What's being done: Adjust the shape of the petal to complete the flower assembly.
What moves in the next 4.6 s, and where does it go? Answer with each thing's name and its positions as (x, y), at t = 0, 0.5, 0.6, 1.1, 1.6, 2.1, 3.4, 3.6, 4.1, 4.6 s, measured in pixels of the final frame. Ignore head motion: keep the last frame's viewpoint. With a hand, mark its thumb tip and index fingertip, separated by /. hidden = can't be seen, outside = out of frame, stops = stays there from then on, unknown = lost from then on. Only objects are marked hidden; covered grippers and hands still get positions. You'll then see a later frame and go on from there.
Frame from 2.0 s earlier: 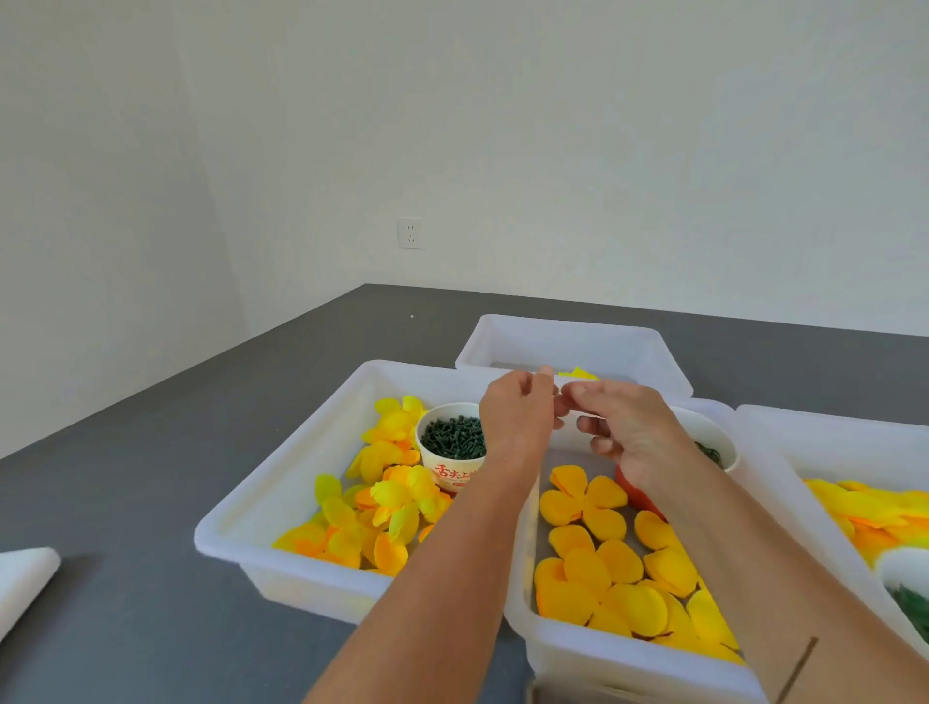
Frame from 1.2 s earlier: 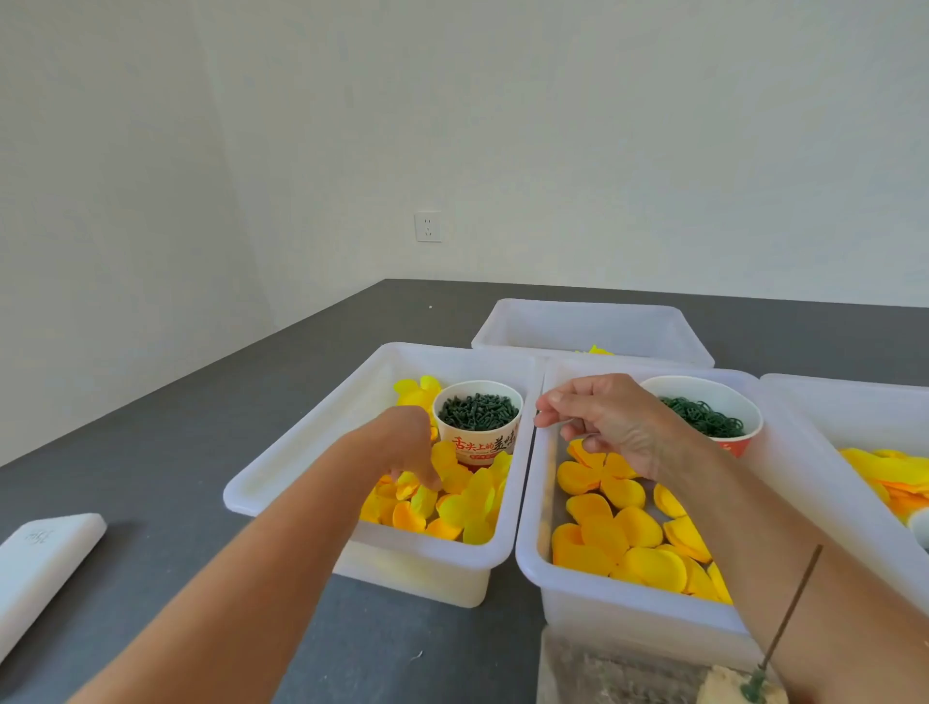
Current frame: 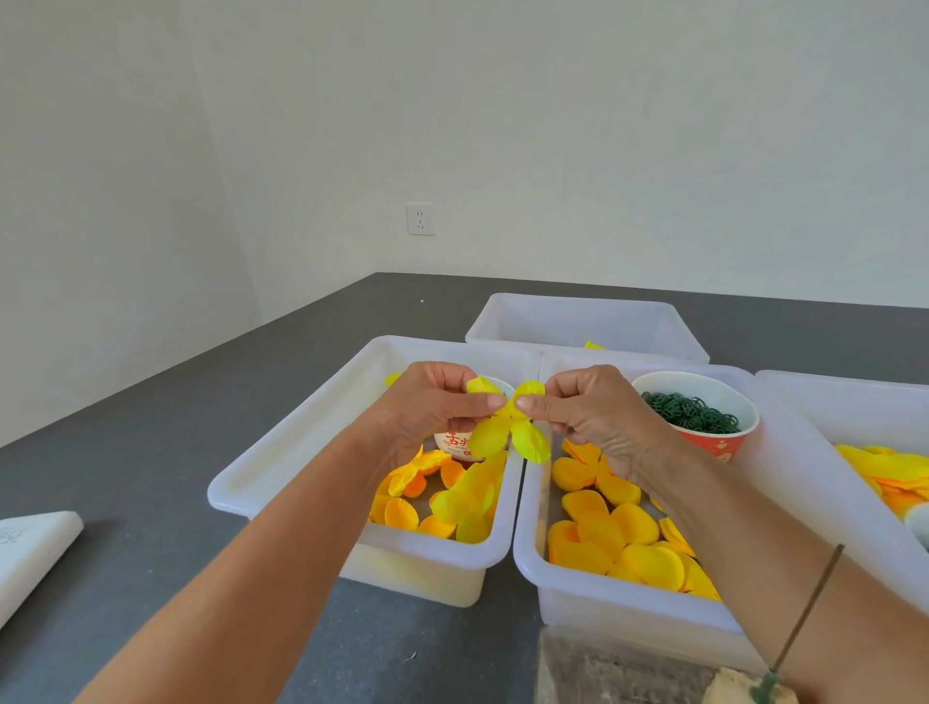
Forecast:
small yellow fabric petal piece: (508, 420) (513, 395) (507, 397) (491, 398) (473, 435) (474, 450) hidden hidden hidden hidden
yellow rounded petal layers: (646, 566) (646, 566) (646, 566) (646, 566) (646, 566) (646, 566) (635, 554) (627, 495) (631, 456) (622, 443)
left hand: (504, 402)/(498, 404) (483, 506)/(489, 474) (470, 505)/(480, 487) (460, 452)/(452, 458) (482, 396)/(476, 440) (463, 440)/(459, 428) (592, 403)/(590, 414) (610, 405)/(594, 424) (623, 437)/(623, 426) (624, 422)/(605, 417)
right hand: (512, 401)/(534, 415) (528, 364)/(536, 388) (520, 371)/(524, 392) (508, 381)/(511, 397) (495, 428)/(489, 412) (494, 450)/(485, 427) (596, 554)/(576, 497) (611, 491)/(614, 467) (623, 424)/(633, 429) (626, 412)/(620, 413)

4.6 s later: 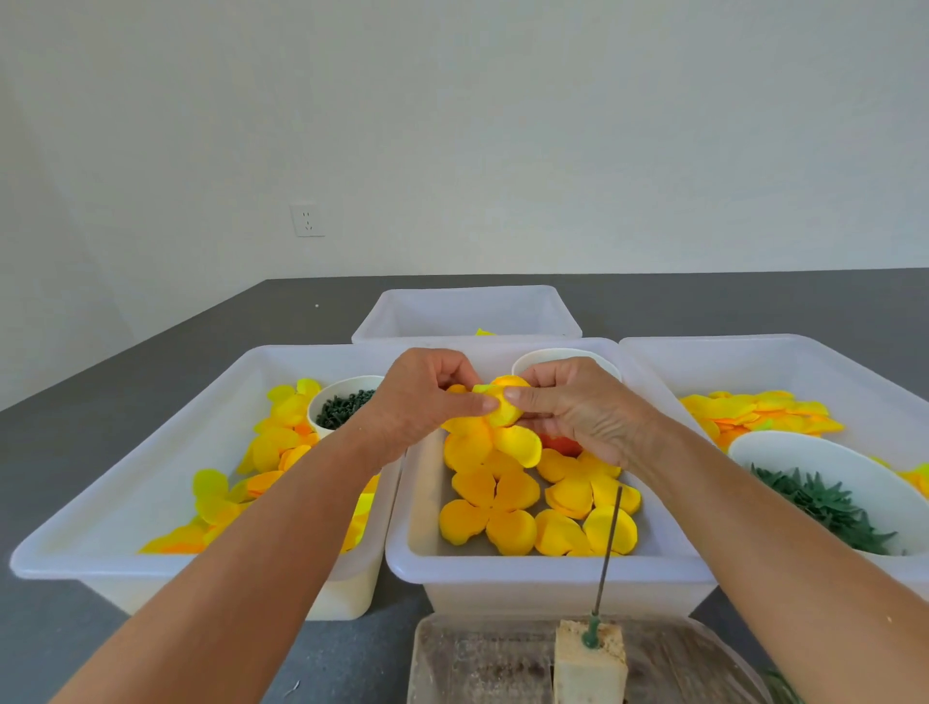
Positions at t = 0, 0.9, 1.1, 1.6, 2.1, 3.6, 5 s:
yellow rounded petal layers: (492, 424) (498, 389) (500, 408) (494, 401) (517, 400) (502, 412) (520, 395)
left hand: (497, 403)/(478, 401) (483, 386)/(487, 356) (490, 415)/(498, 397) (496, 405)/(489, 385) (501, 399)/(511, 403) (496, 368)/(488, 380) (468, 377)/(476, 369)
right hand: (497, 393)/(493, 395) (513, 376)/(499, 376) (506, 387)/(503, 392) (500, 382)/(502, 376) (516, 364)/(521, 356) (510, 382)/(514, 377) (530, 352)/(534, 363)

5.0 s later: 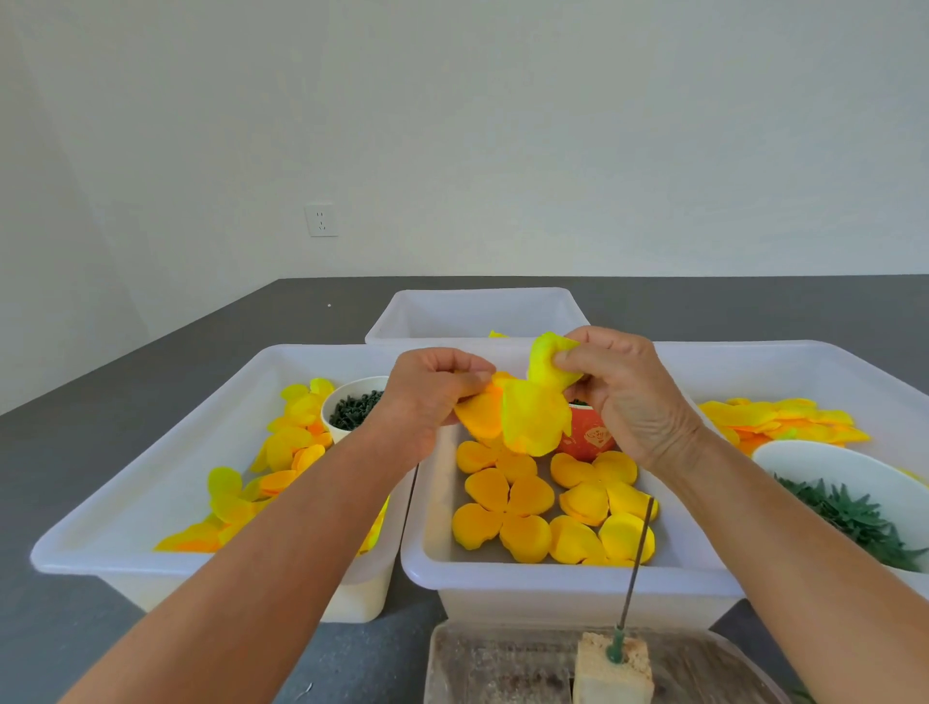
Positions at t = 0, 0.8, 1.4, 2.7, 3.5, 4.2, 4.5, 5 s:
yellow rounded petal layers: (537, 399) (556, 392) (527, 391) (587, 493) (626, 506) stops
orange rounded petal piece: (482, 411) (513, 502) (513, 502) (513, 502) hidden hidden hidden hidden
left hand: (484, 379)/(491, 372) (525, 450)/(538, 425) (496, 384)/(501, 375) (528, 452)/(539, 442) (656, 370)/(666, 366) (664, 385)/(675, 393) (664, 379)/(672, 387) (682, 357)/(668, 357)
right hand: (548, 356)/(553, 367) (573, 370)/(563, 369) (558, 378)/(564, 369) (561, 474)/(570, 467) (736, 383)/(721, 378) (722, 391)/(778, 427) (745, 451)/(750, 448) (746, 348)/(735, 328)

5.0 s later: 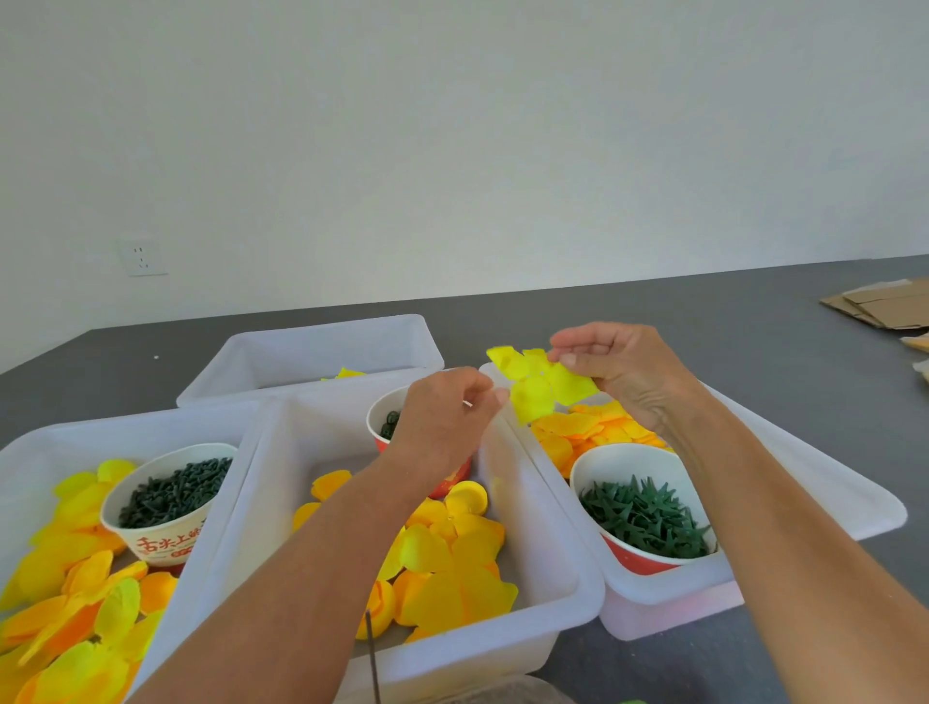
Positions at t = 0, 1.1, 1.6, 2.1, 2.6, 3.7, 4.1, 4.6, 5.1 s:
yellow pointed petal piece: (540, 380) (621, 417) hidden hidden hidden hidden hidden hidden hidden
orange-yellow pointed petal stack: (573, 433) (573, 433) (545, 434) (568, 407) (559, 365) (496, 362) (500, 372) (454, 372) (484, 369)
lemon-yellow pointed petal layer: hidden hidden hidden hidden hidden hidden (542, 358) (569, 330) (568, 360)
left hand: (502, 382)/(494, 382) (465, 357)/(479, 382) (465, 360)/(480, 383) (468, 360)/(482, 385) (472, 363)/(484, 389) (494, 367)/(511, 368) (483, 376)/(496, 382) (438, 382)/(457, 381) (471, 371)/(489, 371)
right hand: (558, 365)/(548, 347) (614, 425)/(631, 417) (546, 463)/(565, 440) (589, 395)/(601, 408) (578, 356)/(586, 365) (511, 372)/(510, 381) (548, 333)/(548, 364) (591, 330)/(594, 333) (579, 347)/(587, 357)

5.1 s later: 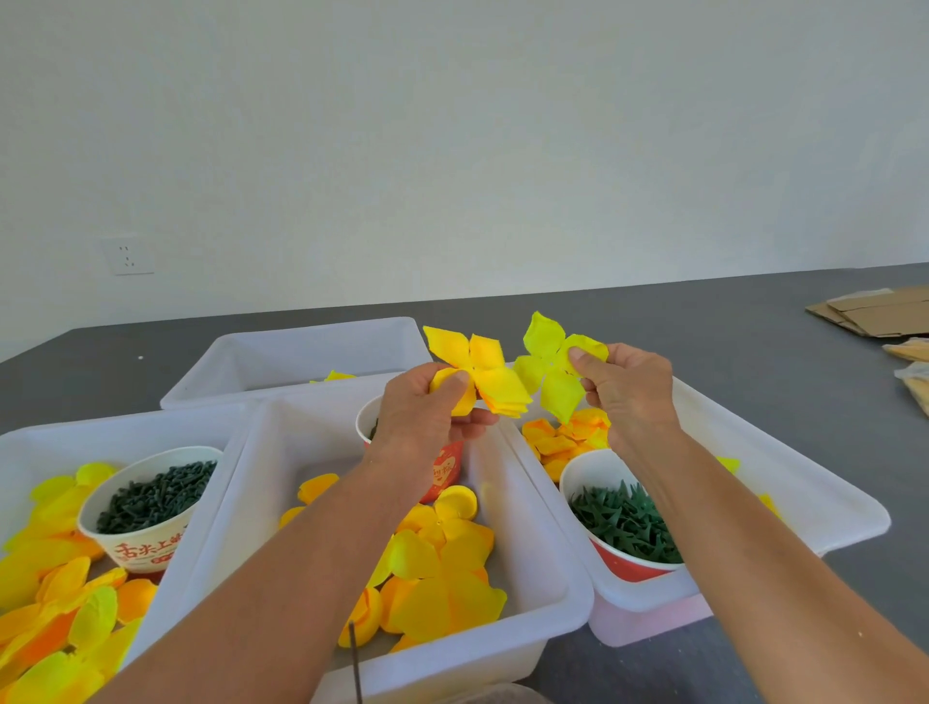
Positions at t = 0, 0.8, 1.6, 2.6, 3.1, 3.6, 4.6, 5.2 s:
orange-yellow pointed petal stack: (475, 373) (459, 388) (473, 392) (465, 380) (460, 379) (492, 385) (573, 426) hidden
yellow pointed petal layer: hidden hidden (515, 359) (530, 415) (531, 419) hidden hidden hidden
left hand: (462, 375)/(480, 374) (454, 389)/(471, 389) (486, 409)/(470, 381) (467, 387)/(453, 371) (460, 382)/(448, 368) (493, 399)/(491, 381) (455, 389)/(461, 390) (329, 388)/(337, 387)
right hand: (570, 351)/(578, 361) (493, 409)/(485, 390) (538, 345)/(530, 371) (547, 409)/(538, 407) (530, 390)/(530, 408) (507, 380)/(507, 374) (611, 364)/(623, 350) (419, 435)/(400, 441)

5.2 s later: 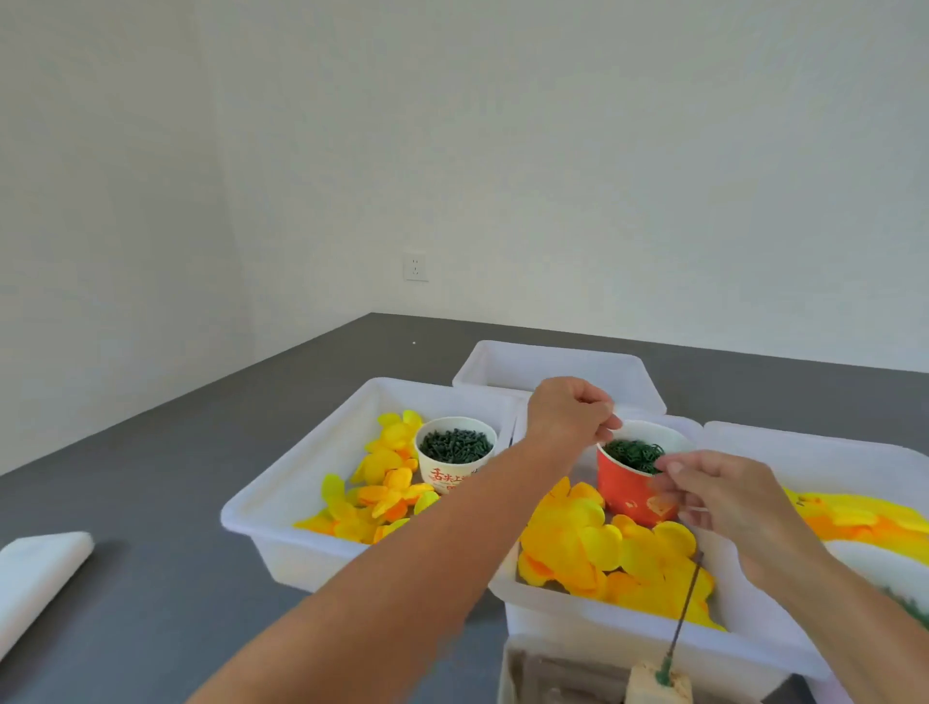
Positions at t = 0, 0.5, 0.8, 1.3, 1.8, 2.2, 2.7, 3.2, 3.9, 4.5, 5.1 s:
small green plastic flower connector: hidden hidden hidden hidden (635, 444) (685, 472) (732, 518) (722, 532) (720, 540) (708, 539) (704, 543)
left hand: (602, 405)/(613, 407) (450, 441)/(449, 427) (447, 444)/(450, 429) (468, 410)/(470, 413) (633, 458)/(631, 422) (688, 493)/(680, 436) (699, 562)/(706, 565) (695, 574)/(713, 588) (695, 573)/(712, 593) (697, 574)/(713, 594) (697, 579)/(718, 603)
right hand: (671, 464)/(654, 464) (611, 492)/(598, 507) (619, 486)/(608, 501) (618, 484)/(610, 500) (651, 465)/(628, 445) (689, 448)/(684, 457) (747, 537)/(723, 504) (731, 556)/(699, 505) (727, 568)/(687, 516) (713, 558)/(676, 516) (708, 557)/(680, 519)

